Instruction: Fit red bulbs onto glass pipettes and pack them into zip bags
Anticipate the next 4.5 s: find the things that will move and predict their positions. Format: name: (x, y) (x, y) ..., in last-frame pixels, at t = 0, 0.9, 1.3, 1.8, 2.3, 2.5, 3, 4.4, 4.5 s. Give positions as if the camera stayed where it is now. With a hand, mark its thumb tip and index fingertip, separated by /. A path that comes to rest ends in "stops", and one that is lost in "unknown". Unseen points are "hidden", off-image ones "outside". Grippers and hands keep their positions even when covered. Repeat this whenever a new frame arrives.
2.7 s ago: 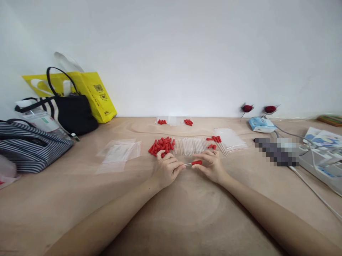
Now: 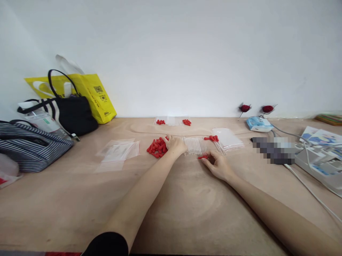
red rubber bulb: (204, 156) (196, 166) (195, 166) (191, 167) stops
clear glass pipette: hidden (177, 165) (181, 167) stops
left hand: (183, 145)/(179, 144) (173, 167)/(175, 166) (180, 169)/(182, 168) (180, 167)/(181, 168) (181, 169)/(181, 170) stops
right hand: (203, 160)/(202, 158) (196, 168)/(193, 168) (195, 167)/(192, 166) (190, 169)/(188, 169) (188, 171)/(187, 172) (187, 172)/(188, 173) (186, 171)/(186, 171) stops

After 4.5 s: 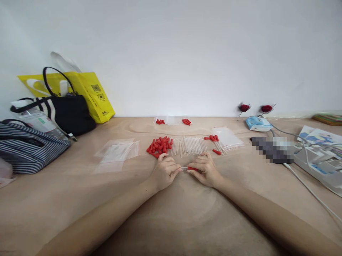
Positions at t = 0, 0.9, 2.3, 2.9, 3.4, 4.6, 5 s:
red rubber bulb: (192, 169) (203, 140) hidden hidden hidden hidden hidden
clear glass pipette: (183, 168) (194, 151) hidden hidden hidden hidden hidden
red rubber bulb: (217, 151) hidden (217, 147) (208, 147) (197, 166) (190, 167) (191, 168)
left hand: (181, 169)/(181, 171) (182, 165)/(183, 162) (182, 153)/(179, 150) (178, 157)/(179, 156) (180, 174)/(176, 170) (177, 166)/(180, 167) (179, 168)/(182, 169)
right hand: (188, 171)/(187, 171) (197, 145)/(195, 146) (213, 152)/(216, 152) (205, 148)/(206, 150) (195, 167)/(194, 167) (189, 169)/(187, 170) (188, 171)/(188, 172)

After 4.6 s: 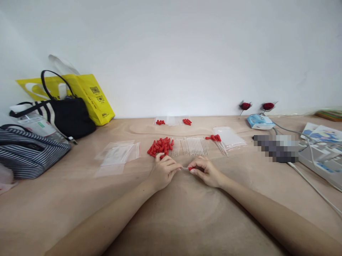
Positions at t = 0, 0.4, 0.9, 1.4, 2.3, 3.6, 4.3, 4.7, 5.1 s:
red rubber bulb: (192, 169) (193, 169) (193, 173) (193, 169) (193, 170) (218, 136) hidden hidden hidden
clear glass pipette: (183, 168) (184, 169) (185, 171) (185, 169) (185, 170) (225, 145) hidden hidden hidden
red rubber bulb: (208, 138) (208, 138) (208, 138) (208, 138) (208, 138) (208, 138) (208, 138) (208, 138) (213, 125)
right hand: (191, 170)/(189, 172) (190, 172)/(190, 173) (189, 174)/(189, 175) (189, 173)/(188, 170) (192, 172)/(189, 172) (218, 140)/(221, 140) (215, 140)/(219, 139) (208, 138)/(207, 138) (213, 124)/(211, 126)

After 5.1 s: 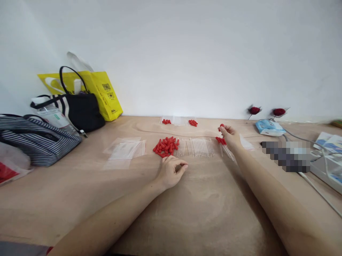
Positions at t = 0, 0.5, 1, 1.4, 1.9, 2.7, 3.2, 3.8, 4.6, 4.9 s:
red rubber bulb: (221, 127) (205, 169) (205, 168) (206, 168) (205, 169) (196, 167) (195, 170) (198, 173) stops
clear glass pipette: hidden hidden hidden hidden (183, 167) (184, 168) (186, 170) (188, 172) stops
left hand: (186, 166)/(188, 167) (181, 157)/(179, 156) (186, 146)/(184, 145) (186, 143)/(184, 141) (177, 167)/(175, 170) (182, 168)/(180, 170) (184, 169)/(186, 171) (186, 173)/(187, 174) stops
right hand: (220, 126)/(218, 128) (205, 172)/(204, 170) (205, 171)/(203, 169) (204, 172)/(201, 169) (203, 171)/(200, 169) (193, 169)/(192, 170) (193, 173)/(191, 173) (192, 176)/(192, 176) (192, 174)/(192, 174) (194, 173)/(195, 173)

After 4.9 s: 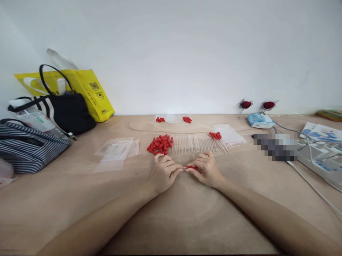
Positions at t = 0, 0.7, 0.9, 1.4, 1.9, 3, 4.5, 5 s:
red rubber bulb: (191, 168) (190, 161) (191, 163) (200, 137) (218, 134) hidden hidden hidden
clear glass pipette: (183, 168) (181, 165) (183, 166) (199, 155) (221, 145) hidden hidden hidden
left hand: (182, 168)/(182, 170) (180, 166)/(182, 167) (181, 167)/(183, 169) (179, 163)/(177, 158) (178, 165)/(178, 166) (179, 166)/(178, 168) (169, 157)/(169, 156) (168, 143)/(165, 144)
right hand: (188, 170)/(189, 169) (188, 167)/(188, 159) (188, 164)/(187, 166) (197, 141)/(194, 141) (215, 136)/(220, 136) (214, 145)/(216, 149) (215, 139)/(217, 143) (201, 154)/(201, 156)

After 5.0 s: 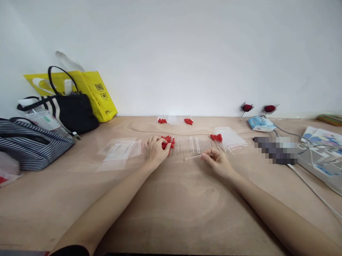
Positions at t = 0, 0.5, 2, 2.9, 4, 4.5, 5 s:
clear glass pipette: (196, 156) (194, 162) (189, 162) (188, 169) (189, 169) (191, 163) (224, 145)
red rubber bulb: hidden (164, 145) (178, 161) (180, 169) (181, 169) (179, 162) (217, 136)
left hand: (170, 144)/(167, 145) (170, 144)/(168, 145) (179, 163)/(181, 161) (183, 170)/(183, 172) (184, 170)/(184, 171) (181, 164)/(182, 158) (178, 163)/(179, 155)
right hand: (202, 155)/(203, 157) (200, 164)/(199, 166) (193, 164)/(188, 162) (192, 171)/(188, 171) (191, 170)/(188, 171) (198, 164)/(192, 164) (222, 145)/(223, 143)

